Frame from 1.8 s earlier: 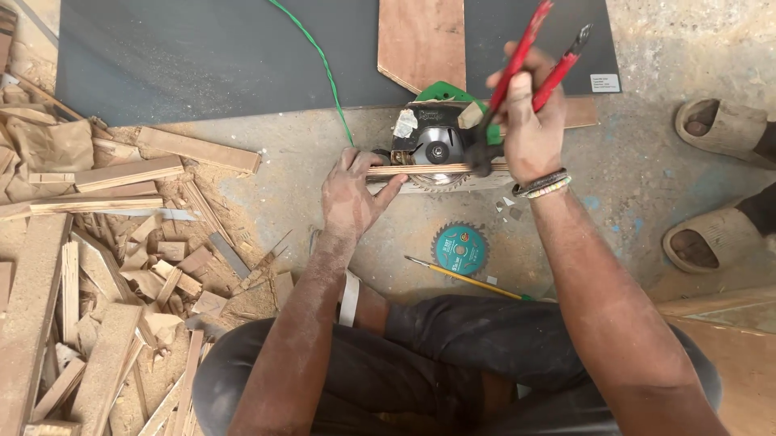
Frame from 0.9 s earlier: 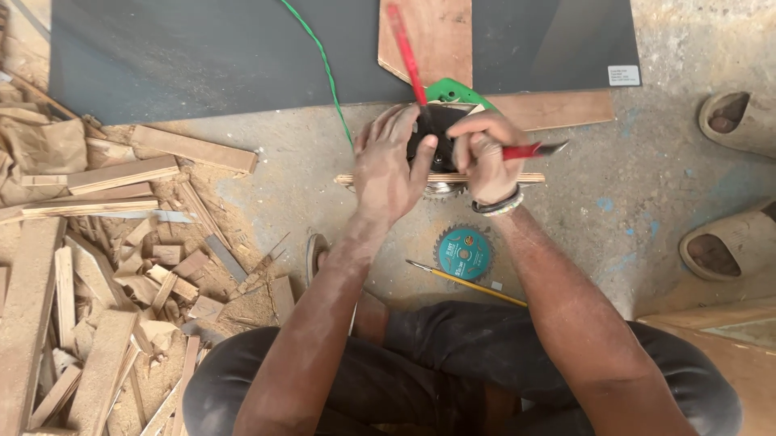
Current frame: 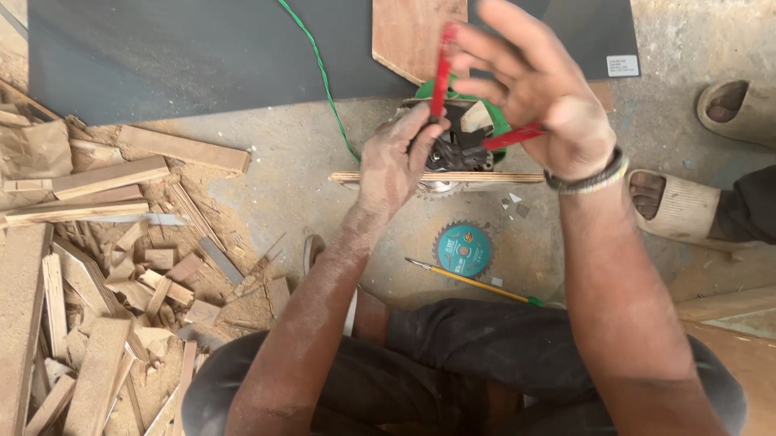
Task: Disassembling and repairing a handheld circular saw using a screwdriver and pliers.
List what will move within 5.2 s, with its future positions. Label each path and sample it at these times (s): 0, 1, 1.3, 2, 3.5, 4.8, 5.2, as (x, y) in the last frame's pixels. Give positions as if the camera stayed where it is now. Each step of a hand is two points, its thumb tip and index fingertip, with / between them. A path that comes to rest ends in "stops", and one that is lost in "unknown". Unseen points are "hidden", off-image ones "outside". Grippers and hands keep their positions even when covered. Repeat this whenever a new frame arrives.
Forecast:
red-handled pincer pliers: (456, 136) (474, 158) (481, 144) (446, 107) (435, 106) (445, 112) (441, 109)
green-handled screwdriver with yellow shaft: (485, 285) (490, 286) (496, 253) (298, 58) (303, 55) (311, 80) (324, 129)
left hand: (439, 127)/(435, 108) (502, 290)/(502, 283) (476, 283)/(473, 274) (241, 2)/outside (308, 44)/(339, 60) (316, 52)/(328, 53) (332, 109)/(344, 116)
right hand: (553, 102)/(489, 27) (580, 93)/(463, 42) (583, 76)/(476, 23) (548, 53)/(461, 5) (511, 69)/(432, 1) (514, 72)/outside (500, 75)/outside

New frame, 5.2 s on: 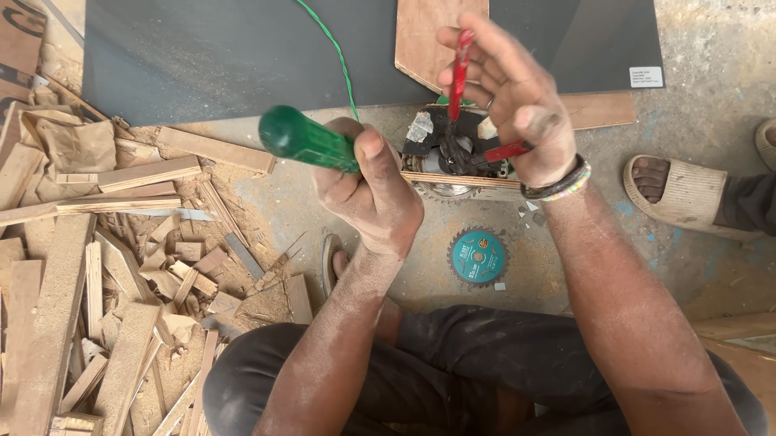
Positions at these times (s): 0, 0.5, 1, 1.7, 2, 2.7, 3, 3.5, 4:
red-handled pincer pliers: (466, 138) (465, 139) (459, 138) (455, 117) (440, 114) (460, 96) (467, 79) (479, 68) (452, 102)
green-handled screwdriver with yellow shaft: (352, 157) (357, 152) (345, 133) (425, 167) (429, 165) (428, 121) (434, 77) (451, 144) (429, 154)
green and black circular saw with plywood base: (453, 145) (450, 143) (452, 145) (454, 144) (450, 151) (452, 162) stops
left hand: (359, 142)/(371, 143) (368, 141)/(382, 136) (370, 117)/(380, 108) (409, 179)/(438, 158) (410, 186)/(447, 178) (416, 172)/(444, 176) (422, 139)/(439, 139) (501, 171)/(473, 177) (459, 181)/(451, 177)
right hand: (526, 111)/(467, 23) (515, 127)/(468, 27) (526, 125)/(477, 23) (520, 89)/(447, 17) (511, 79)/(405, 43) (532, 60)/(401, 47) (540, 40)/(398, 42) (552, 13)/(393, 76) (512, 85)/(393, 66)

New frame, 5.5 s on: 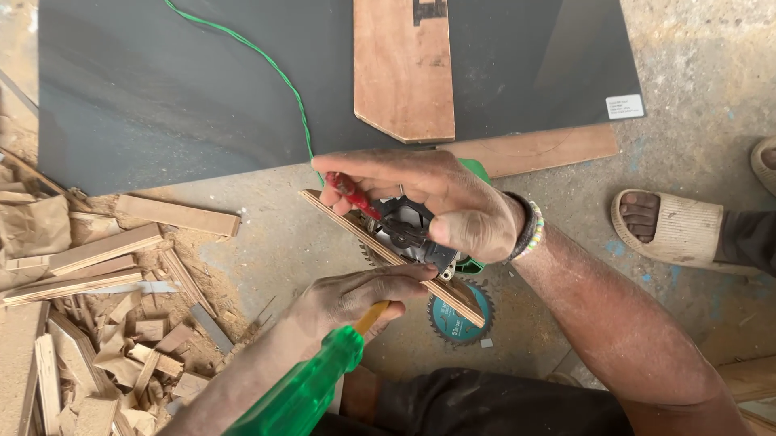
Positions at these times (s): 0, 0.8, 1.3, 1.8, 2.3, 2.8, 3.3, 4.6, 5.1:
red-handled pincer pliers: (390, 226) (386, 304) (369, 276) (411, 226) (571, 156) (517, 353) stops
green-handled screwdriver with yellow shaft: (358, 333) (308, 288) stops
green and black circular saw with plywood base: (418, 233) (427, 272) (420, 261) (441, 199) (441, 201) (435, 208) (430, 236) (439, 222) (436, 218)
left hand: (387, 339)/(397, 300) (339, 174)/(344, 179) (342, 165)/(358, 192) (341, 177)/(364, 191) (342, 176)/(362, 194) (335, 178)/(354, 195) (337, 219)/(358, 192) (395, 258)/(372, 233) (395, 260)/(369, 237)
right hand: (454, 231)/(335, 165) (464, 276)/(355, 170) (440, 284)/(345, 199) (485, 209)/(459, 93) outside/(693, 32) (477, 303)/(489, 313) (454, 257)/(461, 222) (454, 234)/(444, 218) (441, 233)/(449, 222)

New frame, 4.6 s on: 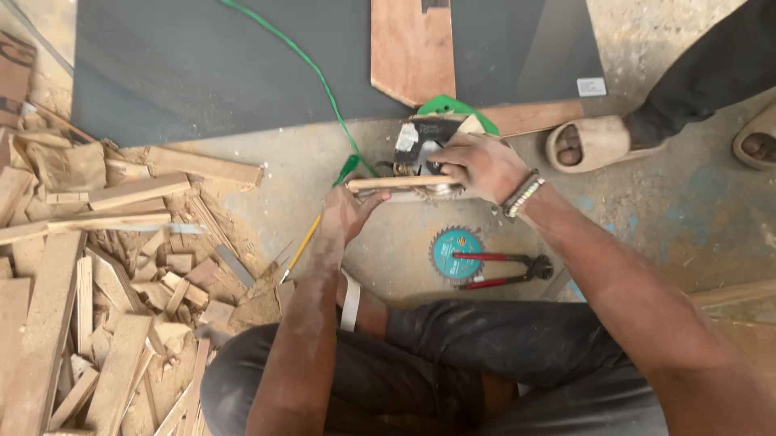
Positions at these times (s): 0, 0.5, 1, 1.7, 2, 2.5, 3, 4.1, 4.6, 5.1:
left hand: (391, 200)/(367, 184) (392, 199)/(365, 187) (440, 207)/(424, 212) (438, 193)/(447, 193) (438, 192)/(447, 194) (438, 193)/(446, 194) (440, 193)/(448, 194) stops
right hand: (445, 169)/(436, 156) (434, 168)/(440, 160) (435, 165)/(433, 154) (426, 168)/(436, 162) (434, 170)/(439, 160) (429, 169)/(434, 154) (436, 176)/(430, 163) (442, 177)/(430, 165) (430, 171)/(433, 154) (429, 168)/(451, 163)

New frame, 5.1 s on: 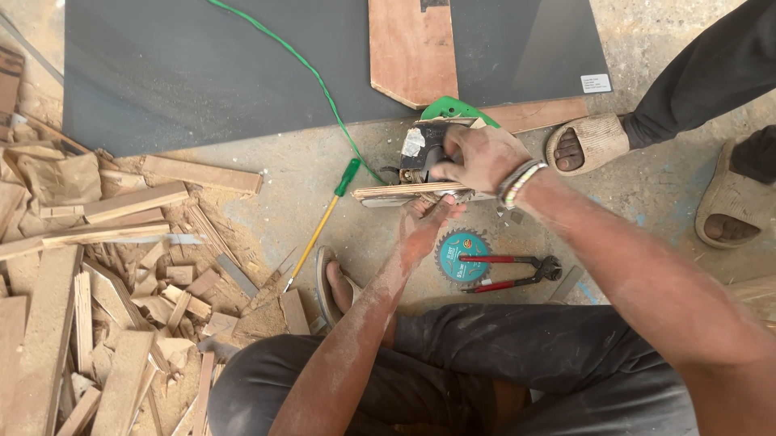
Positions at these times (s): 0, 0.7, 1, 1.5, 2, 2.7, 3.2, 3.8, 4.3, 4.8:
silver saw blade: (441, 176) (441, 173) (442, 172) (446, 174) (451, 172) (461, 180) (440, 241) (419, 243) stops
dark round blade flange with bolt: hidden (443, 167) (443, 168) (445, 169) (446, 171) (488, 146) hidden hidden hidden hidden
left hand: (451, 197)/(458, 199) (453, 197)/(459, 202) (453, 199)/(458, 202) (453, 202)/(459, 203) (452, 201)/(459, 197) (453, 212)/(459, 211) (432, 259)/(430, 255) (409, 262)/(377, 266) (438, 279)/(431, 245) (430, 274)/(421, 241)
right hand: (437, 169)/(460, 164) (435, 154)/(462, 165) (447, 176)/(444, 166) (438, 149)/(463, 170) (469, 146)/(456, 140) (487, 153)/(478, 148) (468, 238)/(470, 237) (464, 244)/(462, 220) (463, 258)/(450, 228) (463, 251)/(461, 221)

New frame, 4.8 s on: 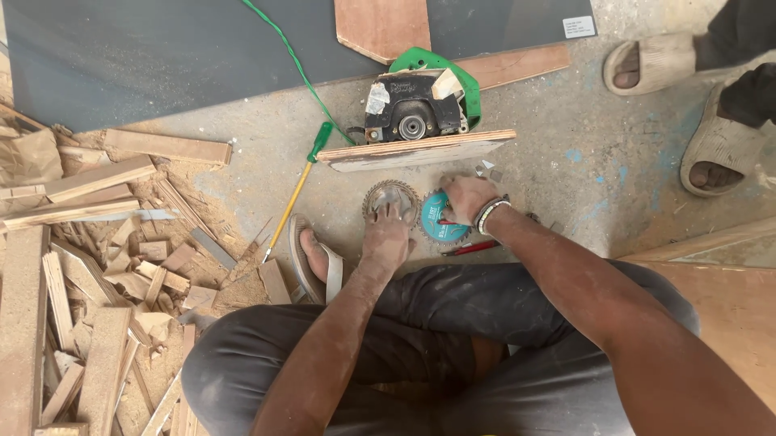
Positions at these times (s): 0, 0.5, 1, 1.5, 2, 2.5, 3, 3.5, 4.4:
teal saw blade: (445, 217) (450, 215) (452, 209) (437, 215) (430, 198) (433, 180) (431, 168) (434, 152) (424, 127)
left hand: (412, 239)/(403, 206) (429, 220)/(412, 199) (448, 214)/(413, 174) (421, 204)/(409, 189) (408, 193)/(407, 194) (407, 178)/(410, 179) (400, 188)/(404, 185) (411, 187)/(413, 185) (408, 159)/(412, 163)
right hand: (446, 215)/(443, 185) (451, 216)/(461, 181) (457, 209)/(465, 179) (453, 211)/(458, 199) (456, 195)/(455, 201) (462, 172)/(465, 188) (461, 168)/(460, 183) (466, 152)/(461, 168) (444, 153)/(438, 169)

